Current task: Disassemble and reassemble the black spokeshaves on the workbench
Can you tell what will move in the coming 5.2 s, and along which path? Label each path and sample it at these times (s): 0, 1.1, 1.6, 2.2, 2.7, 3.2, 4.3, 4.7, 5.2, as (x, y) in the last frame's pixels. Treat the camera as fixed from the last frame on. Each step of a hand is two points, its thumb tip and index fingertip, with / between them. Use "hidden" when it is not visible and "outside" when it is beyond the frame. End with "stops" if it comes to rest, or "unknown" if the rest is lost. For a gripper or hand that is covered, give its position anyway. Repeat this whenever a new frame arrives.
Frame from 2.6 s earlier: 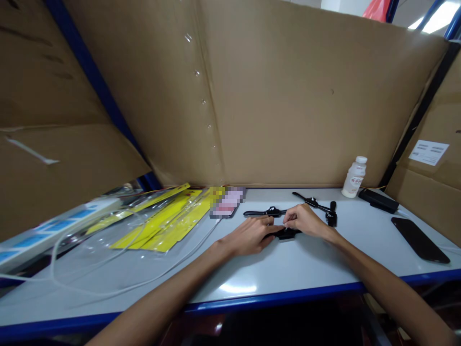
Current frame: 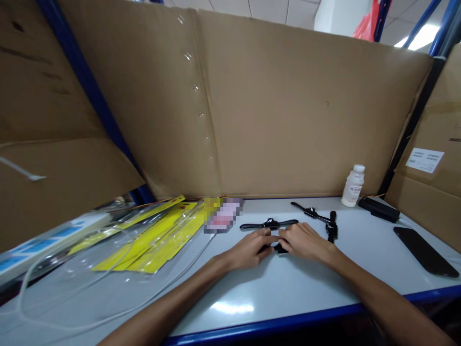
right hand: (282, 240)/(283, 241) (286, 240)/(283, 244) (285, 239)/(282, 244) (286, 237)/(283, 241) (284, 234)/(279, 236) (287, 236)/(292, 245) (284, 236)/(289, 246) (299, 235)/(297, 243) (299, 238)/(286, 237)

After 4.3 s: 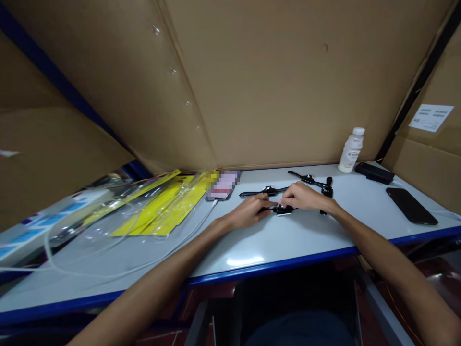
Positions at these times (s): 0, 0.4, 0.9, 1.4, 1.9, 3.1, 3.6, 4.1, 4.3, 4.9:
right hand: (282, 200)/(287, 208) (296, 199)/(294, 206) (297, 201)/(284, 201) (297, 202)/(286, 206) (298, 202)/(294, 209) (291, 202)/(279, 206) (291, 201)/(280, 204) stops

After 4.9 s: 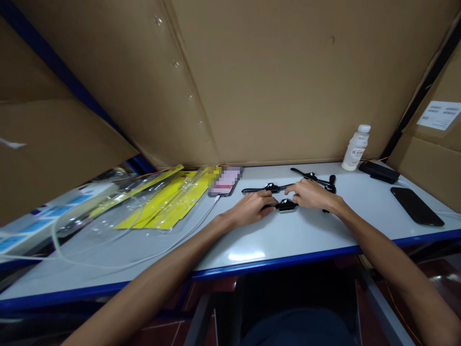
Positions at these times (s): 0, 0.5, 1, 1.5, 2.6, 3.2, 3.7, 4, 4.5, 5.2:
black smartwatch-like tool: (287, 205) (285, 206) (285, 206) (286, 205) (286, 205) (286, 205) (282, 206) (283, 202) (275, 193) (273, 192)
black smartwatch-like tool: (310, 176) (310, 176) (310, 176) (310, 176) (310, 176) (310, 176) (310, 176) (310, 176) (310, 176) (299, 178)
black smartwatch-like tool: (331, 188) (331, 188) (331, 188) (331, 188) (331, 188) (331, 188) (331, 188) (331, 188) (328, 203) (289, 193)
left hand: (272, 207)/(278, 206) (272, 207)/(278, 206) (272, 207)/(277, 206) (272, 207)/(278, 206) (272, 207)/(278, 206) (272, 207)/(278, 206) (270, 206)/(276, 206) (270, 205)/(275, 204) (267, 200)/(266, 194) (269, 191)/(270, 184)
right hand: (296, 197)/(286, 197) (294, 200)/(281, 203) (294, 200)/(288, 207) (299, 196)/(297, 204) (296, 197)/(281, 196) (285, 203)/(285, 201) (281, 201)/(284, 202) (303, 179)/(308, 182) (326, 203)/(328, 203) (304, 176)/(294, 172)

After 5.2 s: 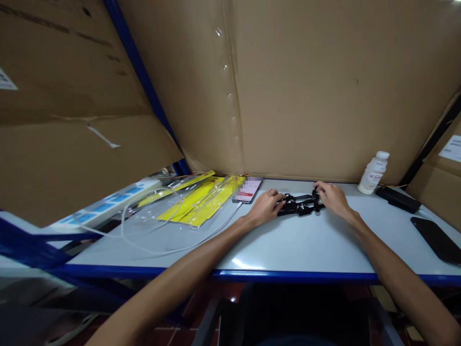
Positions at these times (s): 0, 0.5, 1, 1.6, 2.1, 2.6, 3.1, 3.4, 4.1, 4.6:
black smartwatch-like tool: (289, 206) (293, 203) (291, 198) (304, 191) (299, 191) stops
black smartwatch-like tool: (289, 198) (289, 198) (289, 198) (300, 186) stops
black smartwatch-like tool: (316, 196) (324, 200) (342, 212) (303, 211) (298, 213) (296, 213) (301, 215) stops
black smartwatch-like tool: (304, 210) (303, 211) (299, 207) (307, 197) (302, 197) stops
left hand: (286, 205)/(287, 198) (292, 215)/(303, 207) (287, 208)/(298, 202) (306, 199)/(306, 192) (295, 218)/(295, 211) (296, 219)/(297, 212) stops
right hand: (320, 194)/(310, 189) (325, 202)/(321, 198) (336, 209)/(337, 204) (304, 214)/(304, 207) (297, 209)/(301, 215) (306, 214)/(301, 217) (307, 214)/(299, 218) (305, 210)/(301, 211) (310, 214)/(303, 221) (309, 213)/(303, 221)

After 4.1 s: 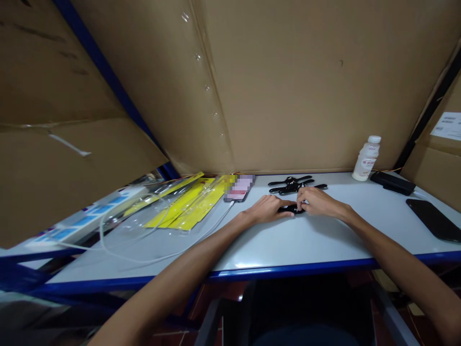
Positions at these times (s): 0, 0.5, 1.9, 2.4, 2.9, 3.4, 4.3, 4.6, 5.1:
right hand: (305, 205)/(299, 213) (304, 204)/(299, 213) (304, 205)/(293, 212) (304, 205)/(294, 212) (305, 205)/(294, 211) (305, 204)/(299, 210) (302, 211)/(296, 211) (299, 211)/(295, 212) (297, 203)/(293, 205)

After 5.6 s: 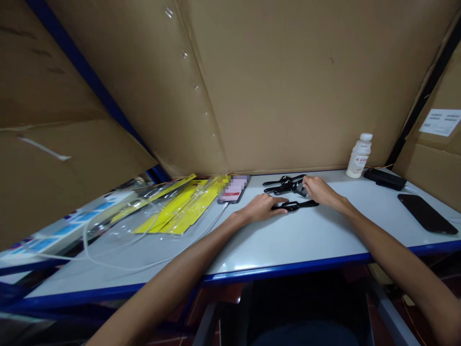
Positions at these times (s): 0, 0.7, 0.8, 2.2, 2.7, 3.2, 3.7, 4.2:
black smartwatch-like tool: (291, 206) (292, 206) (292, 205) (288, 200) (282, 195) stops
black smartwatch-like tool: (294, 186) (298, 189) (298, 188) (300, 180) (291, 205) (293, 209) stops
left hand: (286, 211)/(288, 201) (285, 211)/(287, 202) (285, 211)/(287, 202) (281, 205)/(283, 199) (275, 194)/(274, 189) (282, 203)/(287, 199) (288, 215)/(289, 207) (292, 214)/(289, 209)
right hand: (305, 186)/(302, 189) (315, 182)/(312, 181) (317, 184)/(309, 179) (312, 186)/(311, 184) (314, 200)/(308, 204) unknown

